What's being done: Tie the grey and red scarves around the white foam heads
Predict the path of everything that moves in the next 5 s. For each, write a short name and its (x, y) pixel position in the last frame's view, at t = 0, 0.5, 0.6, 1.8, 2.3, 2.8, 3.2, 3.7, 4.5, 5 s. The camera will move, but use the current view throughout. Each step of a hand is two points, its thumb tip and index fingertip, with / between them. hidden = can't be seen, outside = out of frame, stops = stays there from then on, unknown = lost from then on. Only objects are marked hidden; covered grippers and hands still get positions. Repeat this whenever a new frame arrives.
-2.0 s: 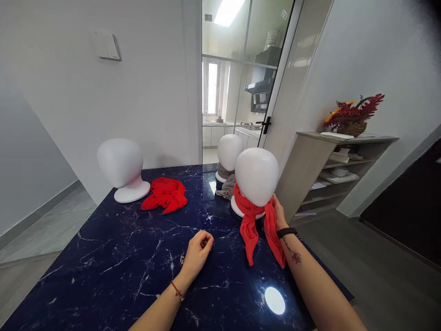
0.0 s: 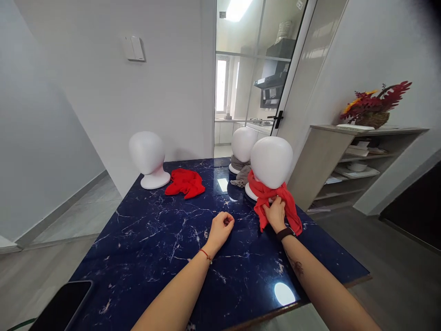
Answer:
white foam head: (148, 157) (148, 157) (148, 157) (149, 157) (148, 164) (157, 190) (165, 195) (159, 192) stops
bright red scarf: (185, 183) (185, 183) (185, 183) (182, 184) (186, 183) (207, 194) (214, 198) (216, 201) (208, 205) (177, 277)
left hand: (232, 221)/(234, 224) (230, 219)/(232, 222) (224, 214)/(226, 216) (162, 174)/(147, 173) (164, 185)/(148, 184) (181, 216)/(158, 214) (184, 224)/(157, 217) (177, 224)/(151, 215) (130, 274)/(135, 267) (137, 299)/(170, 300)
right hand: (264, 203)/(272, 199) (264, 204)/(273, 199) (264, 204)/(270, 201) (192, 196)/(189, 194) (197, 188)/(194, 189) (229, 197)/(223, 197) (239, 199)/(245, 191) (214, 203)/(215, 209) (263, 166)/(271, 200) (172, 304)/(155, 294)

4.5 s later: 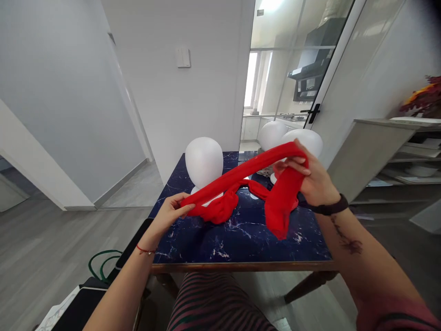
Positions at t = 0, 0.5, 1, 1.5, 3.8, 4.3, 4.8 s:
bright red scarf: (245, 173) (223, 213) (196, 231) (194, 235) (228, 169) (233, 199) (234, 204)
left hand: (197, 205)/(197, 205) (204, 215)/(219, 225) unknown
right hand: (289, 143)/(294, 167) (230, 211)/(219, 206) (213, 227)/(208, 212) (279, 174)/(275, 173) unknown

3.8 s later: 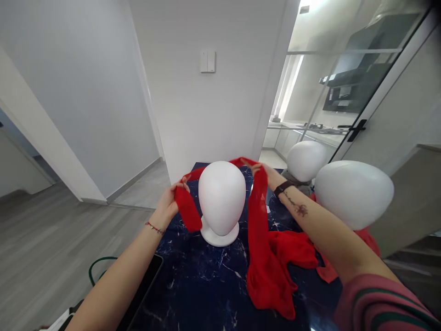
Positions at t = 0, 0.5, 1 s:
bright red scarf: (258, 221) (259, 261) (255, 263)
left hand: (181, 186)/(187, 175) (218, 267)/(226, 265) (210, 243)/(200, 228)

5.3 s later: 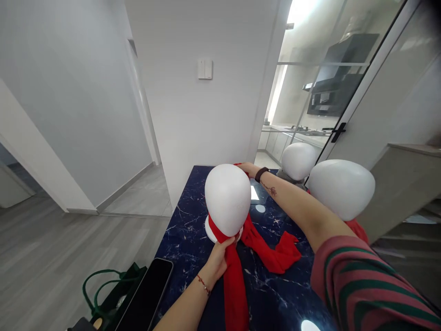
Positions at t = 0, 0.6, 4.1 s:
bright red scarf: (243, 241) (245, 241) (244, 256)
right hand: (233, 165)/(234, 167) (311, 272)/(314, 280) outside

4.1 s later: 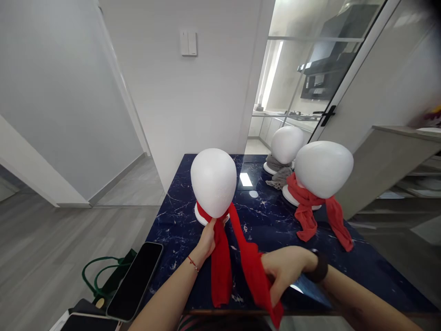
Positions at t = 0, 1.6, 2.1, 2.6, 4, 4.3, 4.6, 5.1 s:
bright red scarf: (227, 235) (213, 239) (213, 240) (220, 249) (215, 261) (215, 249) (221, 227) (222, 260)
left hand: (218, 214)/(225, 214) (222, 222)/(224, 213) (210, 212)/(225, 210) unknown
right hand: (278, 303)/(266, 293) (170, 324)/outside unknown

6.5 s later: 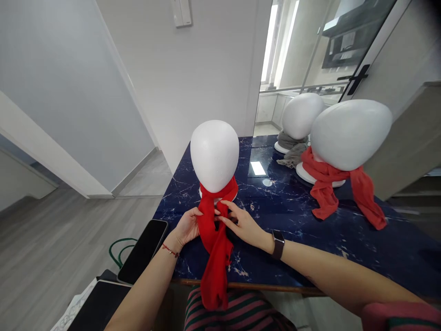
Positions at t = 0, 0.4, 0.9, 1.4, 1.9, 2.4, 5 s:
bright red scarf: (215, 232) (215, 233) (212, 231) (214, 228) (215, 216) (209, 232) (232, 214)
left hand: (202, 215)/(218, 211) (205, 217)/(224, 214) (204, 218)/(214, 215) (209, 221)/(212, 213) (210, 223)/(212, 208) (194, 251)/(206, 224) (229, 211)/(228, 204)
right hand: (224, 218)/(220, 202) (223, 218)/(219, 201) (227, 209)/(222, 200) (219, 222)/(221, 214) (232, 213)/(230, 207) (223, 224)/(216, 220) (233, 201)/(229, 201)

